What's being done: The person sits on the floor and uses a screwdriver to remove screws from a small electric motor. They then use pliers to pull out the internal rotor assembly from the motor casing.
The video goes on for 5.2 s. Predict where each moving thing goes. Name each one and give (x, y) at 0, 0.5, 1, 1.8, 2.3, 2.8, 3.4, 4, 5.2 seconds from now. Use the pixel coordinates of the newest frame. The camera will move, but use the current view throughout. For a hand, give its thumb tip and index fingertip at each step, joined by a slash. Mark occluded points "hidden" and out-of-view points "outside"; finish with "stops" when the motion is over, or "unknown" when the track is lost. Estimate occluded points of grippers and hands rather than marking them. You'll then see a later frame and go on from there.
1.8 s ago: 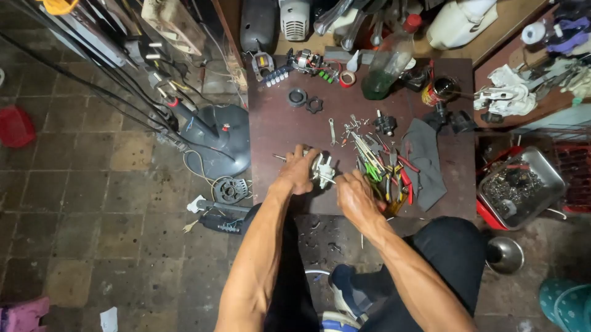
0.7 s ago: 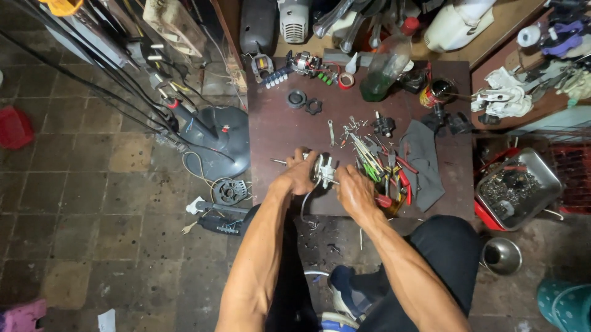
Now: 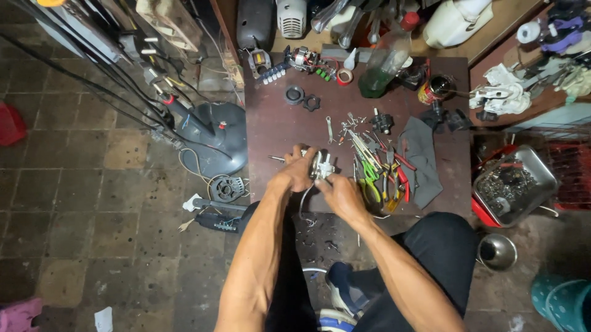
small electric fan motor: (315, 166) (315, 166) (315, 163) (321, 160) (324, 158) (324, 158) (326, 156) (324, 156) (317, 167)
large red-handled screwdriver: hidden hidden hidden (359, 207) (360, 205) (357, 203) (355, 193) stops
left hand: (310, 186)/(315, 154) (307, 184)/(316, 152) (318, 178)/(317, 150) (328, 165)/(328, 164) (328, 160)/(327, 161) (327, 163)/(325, 164) (335, 165)/(336, 153) (335, 164)/(336, 155) (320, 186)/(308, 152)
right hand: (317, 188)/(322, 194) (324, 185)/(330, 184) (333, 173)/(331, 171) (335, 163)/(336, 162) (336, 162)/(335, 159) (334, 164)/(334, 161) (339, 163)/(338, 161) (348, 161)/(352, 152) (359, 202)/(356, 195)

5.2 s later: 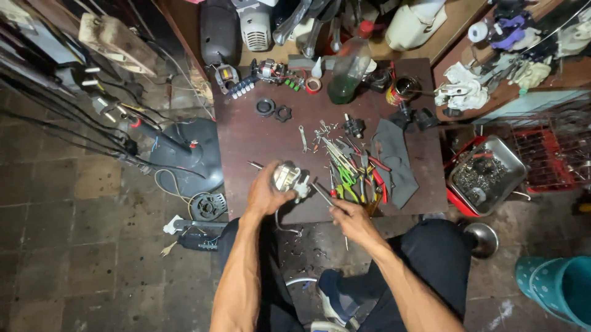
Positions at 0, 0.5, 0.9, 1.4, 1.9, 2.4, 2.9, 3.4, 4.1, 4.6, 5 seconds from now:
large red-handled screwdriver: (330, 200) (318, 200) (317, 199) (320, 196) (326, 204) (322, 193) (322, 187) (332, 191) stops
left hand: (293, 197)/(279, 164) (284, 196)/(270, 165) (283, 196)/(272, 164) (281, 196)/(271, 164) (281, 197)/(276, 166) (284, 197)/(273, 167) stops
right hand: (333, 210)/(331, 203) (318, 207)/(315, 198) (317, 204)/(314, 195) (321, 198)/(319, 193) (320, 195)/(314, 195) (316, 202)/(326, 198) (315, 196)/(323, 196) (316, 191)/(320, 194) (314, 193)/(317, 188) (318, 197)/(318, 186) (314, 210)/(314, 202)

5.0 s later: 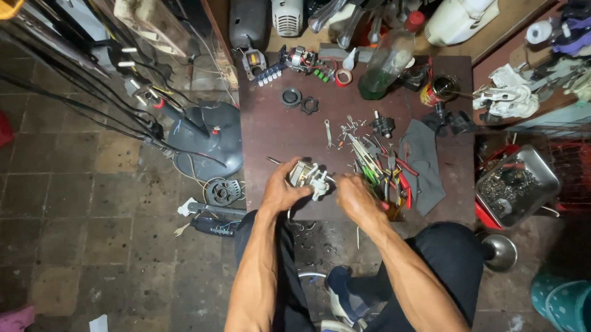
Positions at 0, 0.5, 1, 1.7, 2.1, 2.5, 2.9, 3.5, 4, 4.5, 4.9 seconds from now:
large red-handled screwdriver: (356, 192) (353, 190) (350, 192) (353, 211) (353, 216) (352, 215) (352, 215) (350, 216) (351, 216) (354, 216) (348, 219)
left hand: (312, 192)/(301, 160) (312, 192)/(302, 161) (312, 193)/(300, 160) (309, 201)/(308, 164) (310, 204)/(310, 167) stops
right hand: (337, 210)/(337, 202) (334, 188)/(330, 200) (332, 191)/(327, 192) (326, 184)/(333, 183) (324, 188)/(333, 187) (326, 185)/(336, 183) (324, 184)/(334, 184) (322, 187)/(334, 186) stops

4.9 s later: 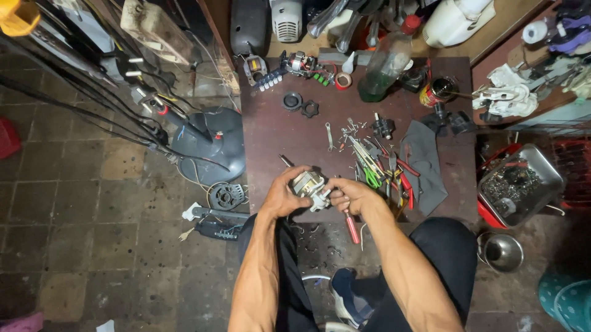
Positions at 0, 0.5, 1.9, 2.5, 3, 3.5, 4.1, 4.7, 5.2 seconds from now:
large red-handled screwdriver: (349, 218) (356, 214) (355, 219) (359, 217) (359, 216) (359, 213) (362, 214) (369, 201) (341, 185)
left hand: (311, 204)/(311, 169) (310, 204)/(310, 169) (311, 208)/(313, 172) (309, 205)/(310, 170) (320, 196)/(297, 159) (301, 149)/(299, 157) (293, 147)/(281, 153) (333, 209)/(300, 164) (289, 177)/(289, 167)
right hand: (323, 189)/(337, 188) (325, 188)/(339, 188) (324, 195)/(338, 194) (328, 192)/(341, 191) (315, 186)/(326, 176) (315, 186)/(325, 174) (345, 162)/(345, 172) (367, 185)/(372, 178) (319, 193)/(327, 174)

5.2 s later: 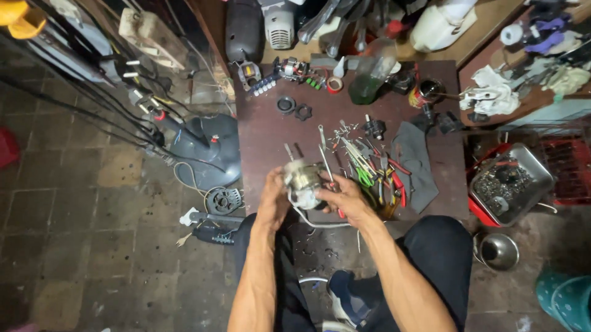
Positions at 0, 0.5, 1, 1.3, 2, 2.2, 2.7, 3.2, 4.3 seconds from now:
small electric fan motor: (303, 183) (284, 179) (278, 176) (279, 176) (282, 177) (282, 175) (282, 171) (282, 173) (288, 171)
large red-handled screwdriver: (333, 184) (318, 183) (307, 205) (309, 204) (311, 202) (315, 204) (320, 193) (326, 201) (325, 193)
left hand: (283, 178)/(283, 168) (263, 165)/(277, 167) (261, 168)/(267, 171) (266, 167)/(267, 170) (270, 170)/(270, 172) (274, 169)/(273, 170) (279, 171)/(276, 167) (270, 169)/(273, 165) (279, 172)/(279, 166)
right hand: (312, 193)/(320, 175) (317, 192)/(314, 183) (309, 217)/(304, 204) (307, 212)/(303, 197) (311, 209)/(307, 198) (315, 194)/(305, 200) (315, 200)/(316, 190) (325, 188)/(314, 194) (318, 202)/(320, 191)

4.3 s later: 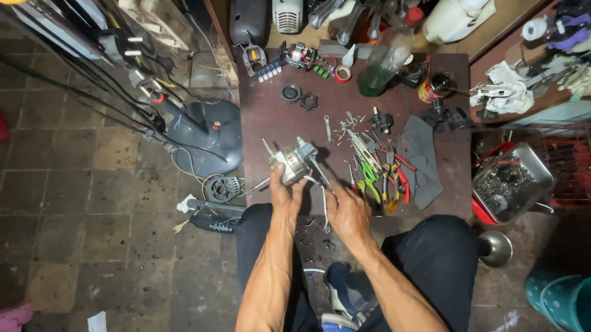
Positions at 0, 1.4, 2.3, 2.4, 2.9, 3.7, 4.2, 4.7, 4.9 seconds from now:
small electric fan motor: (292, 163) (293, 165) (294, 164) (295, 164) (299, 165) (303, 168) stops
large red-handled screwdriver: (331, 187) (332, 189) (334, 192) (332, 188) (336, 188) (339, 185) (345, 196) (352, 208) (355, 212)
left hand: (283, 164)/(283, 158) (279, 163)/(284, 162) (281, 161)/(286, 160) (283, 161)/(287, 161) (288, 162)/(287, 162) (296, 166)/(287, 162) stops
right hand: (323, 196)/(325, 185) (328, 198)/(332, 183) (336, 181)/(331, 196) (330, 189)/(331, 210) (332, 194)/(333, 188) (331, 188)/(337, 186) (330, 172)/(330, 171) (341, 163)/(338, 164) (350, 157)/(340, 163)

